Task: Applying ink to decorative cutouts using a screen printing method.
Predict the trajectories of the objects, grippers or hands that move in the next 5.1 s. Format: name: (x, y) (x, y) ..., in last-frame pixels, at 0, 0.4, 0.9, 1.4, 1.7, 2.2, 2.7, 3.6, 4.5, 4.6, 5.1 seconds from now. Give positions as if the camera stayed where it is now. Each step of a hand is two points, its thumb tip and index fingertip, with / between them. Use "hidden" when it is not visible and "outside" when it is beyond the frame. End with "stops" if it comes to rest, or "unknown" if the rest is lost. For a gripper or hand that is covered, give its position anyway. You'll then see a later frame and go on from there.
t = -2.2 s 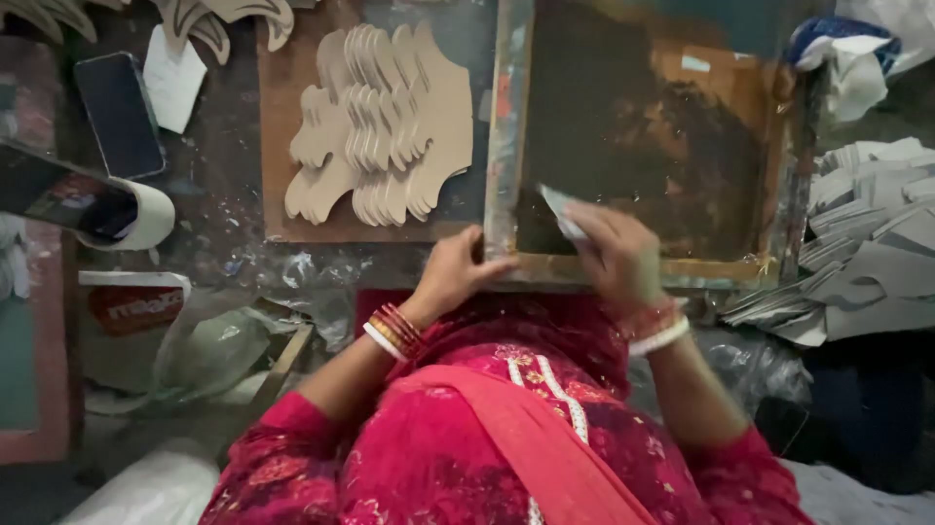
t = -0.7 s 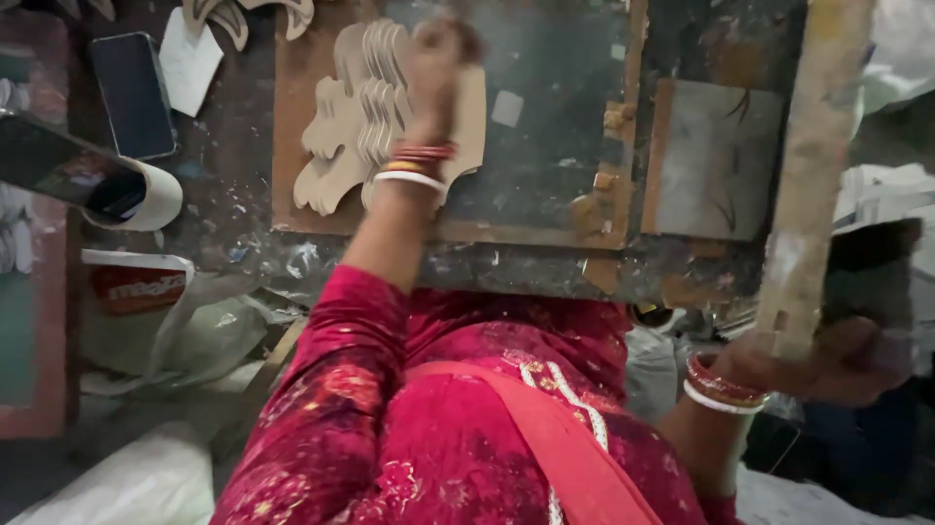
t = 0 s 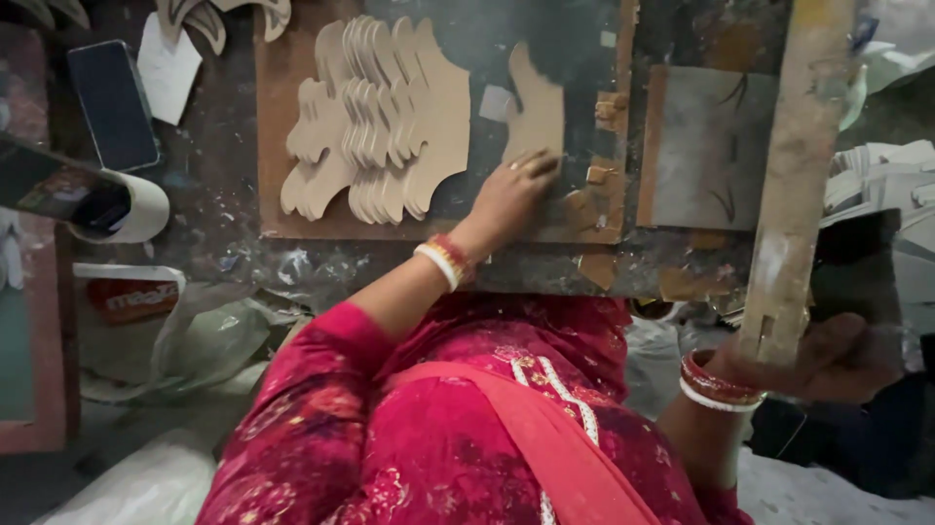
wooden screen printing frame: (801, 175) (801, 192) (748, 176) (642, 143) (640, 137) (640, 137) (705, 156) (750, 173) (773, 193) (753, 179) (632, 130)
small flat squeegee: (862, 262) (863, 274) (791, 265) (624, 230) (562, 109) (553, 209) (734, 279) (806, 271) (844, 279) (817, 267) (545, 145)
beige curved cutout: (535, 117) (578, 111) (573, 137) hidden hidden hidden (564, 136) hidden hidden hidden hidden
beige curved cutout: (443, 117) (443, 117) (443, 117) (443, 117) (443, 117) (443, 117) (443, 117) (457, 118) (577, 125) (568, 131) (569, 129)
left hand: (535, 190)/(556, 174) (573, 188)/(595, 169) (567, 246)/(588, 231) (498, 278)/(465, 261) (495, 277)/(465, 259) (494, 278)/(466, 261) (545, 211)/(541, 179) (476, 167)/(474, 161) (570, 204)/(596, 185) (573, 216)/(593, 199) (490, 282)/(466, 264)
right hand: (857, 328)/(866, 330) (858, 333)/(874, 332) (796, 311)/(808, 312) (640, 238)/(637, 224) (563, 120)/(557, 100) (561, 227)/(543, 210) (725, 280)/(747, 263) (802, 315)/(839, 321) (832, 324)/(872, 332) (808, 313)/(826, 322) (560, 163)/(553, 146)

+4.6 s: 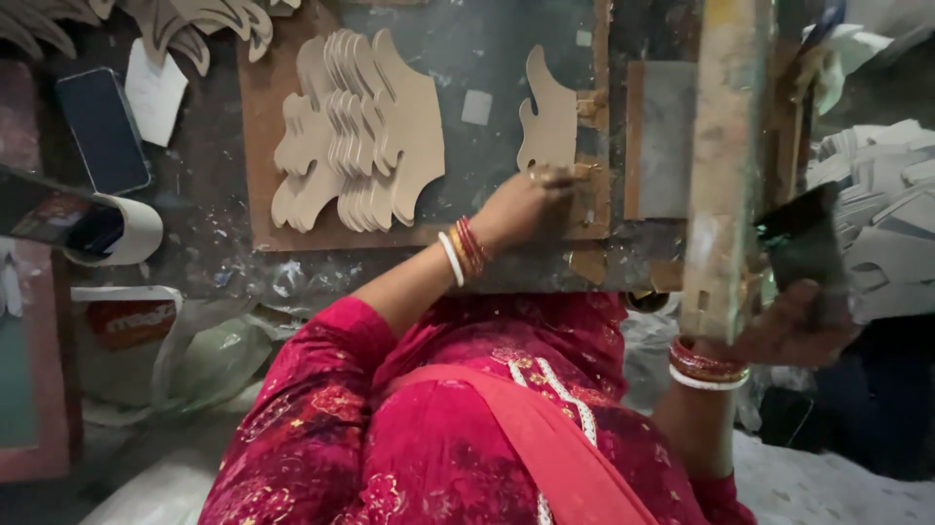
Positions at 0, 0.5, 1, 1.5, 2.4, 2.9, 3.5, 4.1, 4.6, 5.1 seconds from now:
wooden screen printing frame: (738, 160) (610, 119) (610, 119) (714, 121) (758, 117) (772, 153) (718, 149) (615, 121) (626, 110) (743, 105)
small flat squeegee: (806, 245) (525, 140) (526, 200) (750, 224) (816, 238) (829, 246) (760, 231) (526, 57) (544, 231) (791, 210)
beige curved cutout: (416, 127) (416, 127) (416, 127) (416, 127) (402, 113) (549, 62) (544, 121) hidden hidden (549, 111)
left hand: (559, 209)/(579, 191) (481, 280)/(456, 263) (471, 280)/(449, 264) (532, 209)/(536, 178) (440, 167)/(435, 161) (561, 130)/(581, 113) (534, 229)/(566, 217) (479, 281)/(452, 264) (491, 285)/(471, 259) (529, 89)/(527, 91)
right hand: (799, 293)/(818, 300) (542, 157)/(534, 140) (535, 219)/(517, 205) (751, 262)/(759, 257) (823, 287)/(843, 286) (833, 290)/(838, 292) (773, 269)/(779, 273) (533, 77)/(517, 56) (557, 262)/(540, 236) (785, 256)/(815, 248)

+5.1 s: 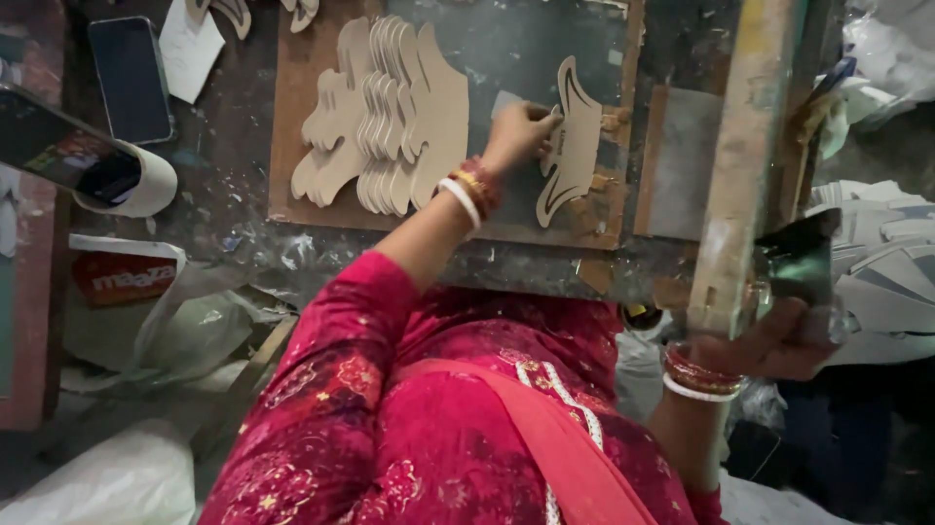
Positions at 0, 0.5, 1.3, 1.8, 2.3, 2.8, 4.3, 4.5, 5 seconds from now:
wooden screen printing frame: (760, 160) (782, 164) (792, 201) (772, 197) (640, 152) (648, 158) (793, 193) (780, 195) (777, 210)
small flat squeegee: (801, 262) (826, 289) (843, 290) (824, 288) (564, 219) (557, 158) (842, 292) (834, 286) (834, 288)
beige curved cutout: (443, 122) (435, 120) (564, 98) (573, 137) hidden hidden hidden hidden hidden
beige curved cutout: hidden hidden (427, 137) (427, 137) (427, 137) (427, 137) (446, 132) (537, 140) (577, 136)
left hand: (559, 118)/(555, 120) (464, 181)/(450, 150) (563, 162)/(585, 143) (571, 209)/(587, 198) (508, 275)/(496, 263) (480, 289)/(461, 277) (466, 190)/(466, 181) (541, 212)/(554, 191) (576, 205)/(594, 194)
right hand: (793, 305)/(820, 301) (824, 333)/(819, 334) (838, 336)/(858, 332) (817, 332)/(835, 330) (576, 241)/(573, 218) (566, 180)/(548, 160) (796, 336)/(836, 336) (780, 321)/(822, 339) (823, 336)/(869, 347)

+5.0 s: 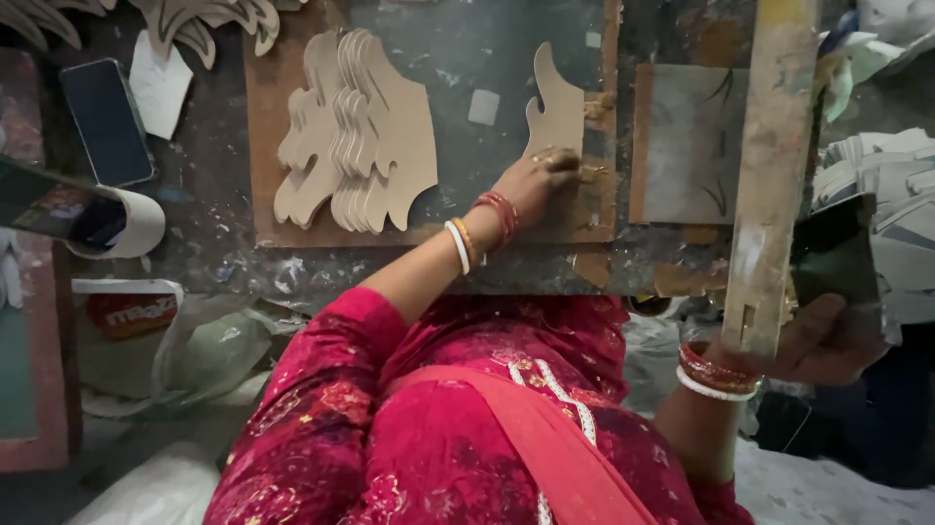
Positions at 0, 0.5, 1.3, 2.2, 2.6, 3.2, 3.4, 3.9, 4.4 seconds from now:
wooden screen printing frame: (774, 175) (654, 137) (627, 136) (772, 132) (780, 142) (773, 165) (771, 168) (636, 129) (621, 124)
small flat squeegee: (839, 255) (622, 240) (537, 249) (826, 241) (831, 243) (830, 258) (827, 247) (635, 210) (547, 115)
beige curved cutout: (557, 117) (523, 125) hidden hidden hidden hidden hidden hidden hidden
beige curved cutout: (409, 134) (409, 134) (409, 134) (409, 134) (419, 130) (559, 107) (559, 108) hidden hidden
left hand: (563, 189)/(581, 176) (526, 263)/(536, 262) (481, 289)/(459, 272) (433, 59)/(417, 57) (444, 188)/(446, 177) (568, 188)/(576, 174) (557, 187)/(583, 169) (503, 251)/(491, 248) (483, 273)/(458, 259)
right hand: (828, 308)/(879, 316) (626, 255)/(631, 235) (555, 273)/(530, 248) (822, 287)/(842, 280) (787, 292)/(839, 298) (825, 304)/(852, 305) (821, 297)/(833, 289) (651, 239)/(647, 212) (539, 126)/(535, 106)

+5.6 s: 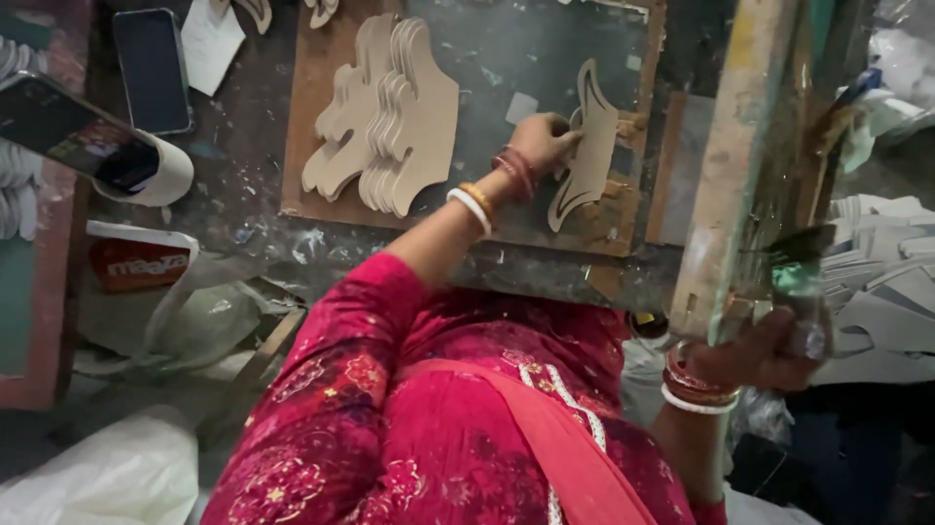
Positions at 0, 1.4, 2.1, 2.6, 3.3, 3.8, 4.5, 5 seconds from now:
wooden screen printing frame: (760, 168) (791, 216) (740, 201) (658, 161) (721, 162) (789, 169) (819, 192) (796, 200)
small flat squeegee: (801, 277) (851, 312) (783, 310) (581, 106) (695, 291) (820, 286) (864, 292) (836, 291)
beige curved cutout: (432, 124) (606, 85) (592, 149) (592, 149) (592, 149) (562, 62) hidden hidden
beige curved cutout: hidden (461, 140) (461, 140) (461, 140) (461, 140) (461, 140) (585, 70) (596, 130)
left hand: (581, 124)/(574, 118) (595, 159)/(614, 143) (584, 272)/(604, 257) (496, 287)/(474, 270) (561, 333)/(558, 303) (528, 61)/(527, 60) (588, 139)/(605, 124) (573, 210)/(603, 192)
right hand: (785, 311)/(807, 307) (835, 353)/(858, 361) (776, 311)/(790, 300) (579, 130)/(567, 110) (688, 292)/(706, 279) (754, 313)/(821, 321) (809, 322)/(858, 342) (839, 334)/(870, 342)

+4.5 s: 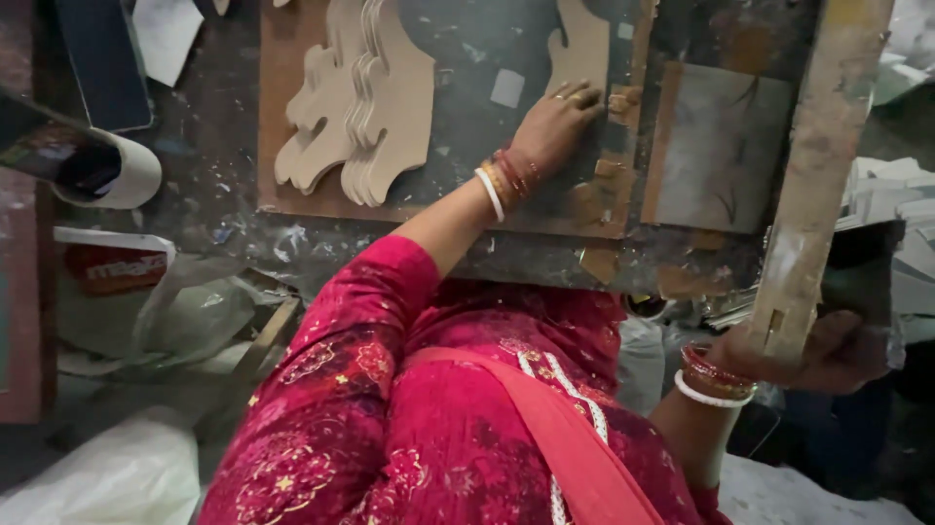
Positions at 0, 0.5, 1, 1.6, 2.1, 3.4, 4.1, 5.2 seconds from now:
wooden screen printing frame: (821, 175) (798, 184) (657, 138) (657, 138) (829, 164) (831, 182) (820, 202) (830, 189)
small flat squeegee: (865, 277) (837, 278) (568, 139) (559, 249) (873, 276) (873, 285) (866, 288) (879, 284)
beige curved cutout: (580, 51) (592, 115) hidden hidden (576, 130) hidden hidden hidden
beige curved cutout: (406, 102) (406, 102) (406, 102) (406, 102) (406, 102) (458, 111) (585, 115) (583, 112)
left hand: (584, 123)/(601, 107) (569, 197)/(600, 178) (496, 273)/(471, 254) (501, 276)/(483, 253) (558, 116)/(555, 100) (472, 173)/(473, 168) (583, 195)/(589, 184) (572, 198)/(605, 165)
right hand: (808, 308)/(857, 328) (838, 321)/(869, 329) (582, 161)/(572, 134) (571, 277)/(553, 247) (802, 308)/(845, 317) (842, 341)/(890, 357) (841, 336)/(874, 348) (797, 299)/(857, 334)

